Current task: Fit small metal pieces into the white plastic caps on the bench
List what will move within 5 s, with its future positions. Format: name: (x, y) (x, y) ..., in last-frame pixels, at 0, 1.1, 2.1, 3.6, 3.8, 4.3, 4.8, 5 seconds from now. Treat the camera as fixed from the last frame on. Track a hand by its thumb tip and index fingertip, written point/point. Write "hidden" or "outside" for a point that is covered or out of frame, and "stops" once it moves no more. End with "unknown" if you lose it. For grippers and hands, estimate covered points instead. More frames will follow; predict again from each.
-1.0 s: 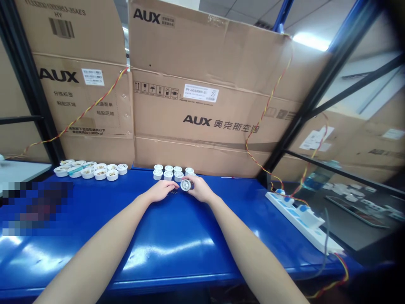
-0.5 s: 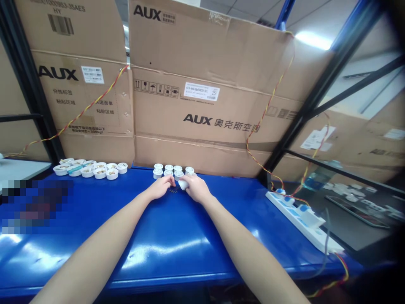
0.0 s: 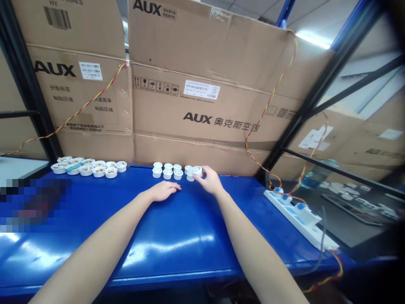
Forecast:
white plastic cap: (197, 171) (195, 175) (194, 176) (194, 176) (195, 176) (166, 168) stops
left hand: (175, 189)/(182, 191) (174, 191)/(182, 194) (171, 181)/(174, 184) (165, 181)/(166, 183) (168, 181)/(169, 182) (168, 173)/(167, 164) stops
right hand: (194, 176)/(196, 170) (187, 181)/(196, 165) (180, 187)/(178, 181) (190, 181)/(193, 177) (193, 179)/(197, 177) (172, 185)/(173, 179) (168, 192)/(167, 193) (168, 192)/(167, 195)

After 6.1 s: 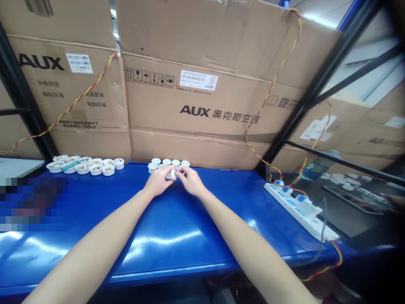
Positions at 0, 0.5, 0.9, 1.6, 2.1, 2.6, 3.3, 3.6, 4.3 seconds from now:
white plastic cap: (173, 174) (176, 173) (188, 175) (208, 181) stops
white plastic cap: hidden hidden hidden (153, 168) (154, 169) (154, 169) (153, 168) (153, 169) (173, 174)
left hand: (174, 178)/(177, 168) (177, 179)/(178, 167) (172, 175)/(173, 169) (157, 173)/(155, 169) (156, 172)/(154, 170) (156, 172)/(154, 169) (157, 172)/(153, 167) (156, 172)/(153, 167) (170, 179)/(177, 170)
right hand: (177, 173)/(178, 176) (179, 168)/(179, 169) (183, 181)/(186, 171) (176, 181)/(171, 182) (173, 183)/(170, 183) (175, 182)/(171, 184) (175, 184)/(173, 185) (175, 182)/(174, 184) (179, 174)/(178, 176)

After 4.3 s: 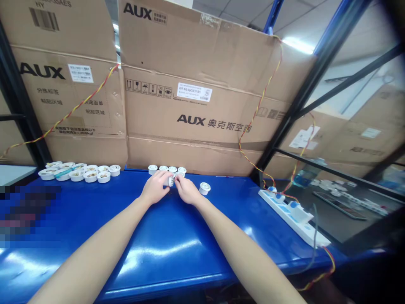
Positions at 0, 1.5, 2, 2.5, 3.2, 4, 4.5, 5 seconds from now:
white plastic cap: (170, 181) (177, 179) (201, 189) (208, 188) stops
white plastic cap: (160, 176) (160, 176) (160, 176) (160, 176) (159, 177) (168, 180) (168, 180) (157, 178)
left hand: (167, 186)/(174, 177) (172, 185)/(174, 174) (157, 181)/(158, 174) (159, 182)/(158, 175) (159, 183)/(158, 175) (171, 185)/(175, 182) (172, 183)/(173, 184) (160, 181)/(159, 176)
right hand: (176, 181)/(175, 183) (173, 183)/(176, 173) (195, 187)/(205, 184) (174, 194)/(173, 193) (178, 190)/(176, 192) (175, 184)/(173, 187) stops

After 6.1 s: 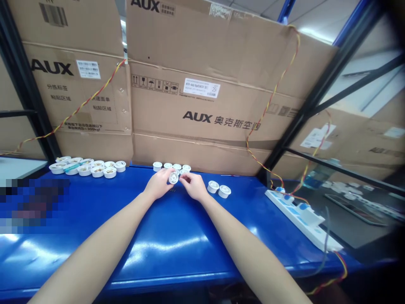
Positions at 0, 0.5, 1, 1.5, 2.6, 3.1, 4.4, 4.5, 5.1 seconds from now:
white plastic cap: (173, 177) (174, 178) (174, 179) (175, 181) (199, 183) hidden (210, 185) stops
right hand: (180, 179)/(179, 181) (179, 177)/(179, 179) (178, 179)/(177, 181) (176, 181)/(179, 182) (194, 182)/(198, 179) (193, 181)/(196, 176) (177, 189)/(178, 189) (178, 183)/(179, 183) (178, 180)/(179, 180)

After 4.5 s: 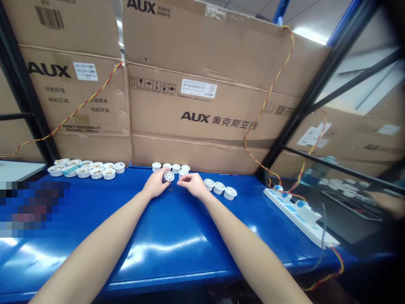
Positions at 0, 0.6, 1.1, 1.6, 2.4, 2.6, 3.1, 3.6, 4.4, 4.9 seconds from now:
white plastic cap: (169, 177) (176, 180) (176, 181) (176, 181) (177, 180) (177, 180) (178, 178) (194, 178) (203, 182) (203, 182)
white plastic cap: (183, 173) (183, 173) (183, 173) (183, 173) (183, 173) (183, 173) (183, 173) (183, 173) (172, 176) (170, 177)
left hand: (170, 181)/(171, 171) (176, 186)/(179, 177) (176, 185)/(180, 178) (176, 185)/(180, 178) (177, 185)/(180, 176) (178, 185)/(180, 175) (176, 184)/(180, 173) (170, 176)/(170, 166) (166, 182)/(172, 174) (167, 182)/(169, 178)
right hand: (177, 183)/(178, 183) (177, 180)/(178, 180) (177, 181)/(179, 183) (177, 181)/(179, 183) (175, 180)/(181, 176) (178, 175)/(180, 176) (173, 182)/(176, 173) (189, 180)/(193, 174) (180, 183)/(177, 175) (171, 191)/(171, 190)

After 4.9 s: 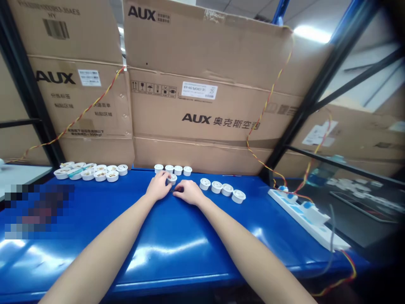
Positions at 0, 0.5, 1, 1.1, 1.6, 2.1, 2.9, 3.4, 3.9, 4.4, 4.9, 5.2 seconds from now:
white plastic cap: (172, 179) (172, 179) (170, 179) (172, 179) (178, 182) (178, 182) (177, 179) (178, 180) (195, 182) (197, 183) stops
white plastic cap: (159, 168) (159, 168) (159, 168) (159, 168) (159, 168) (159, 168) (159, 168) (159, 168) (160, 168) (158, 174) (159, 177) (160, 177)
left hand: (170, 184)/(172, 179) (170, 184)/(172, 180) (172, 184)/(171, 174) (173, 184)/(173, 172) (178, 187)/(181, 177) (179, 187)/(182, 179) (177, 184)/(180, 175) (176, 185)/(180, 174) (167, 176)/(163, 166) (162, 175)/(158, 174) (164, 180)/(164, 176) (165, 180)/(164, 176)
right hand: (174, 193)/(174, 192) (177, 193)/(175, 193) (181, 190)/(181, 191) (181, 185)/(181, 187) (179, 181)/(180, 182) (178, 182)/(180, 183) (179, 182)/(178, 179) (175, 184)/(177, 173) (192, 182)/(195, 178) (184, 183)/(184, 181) (171, 194)/(169, 191) (172, 193)/(170, 192)

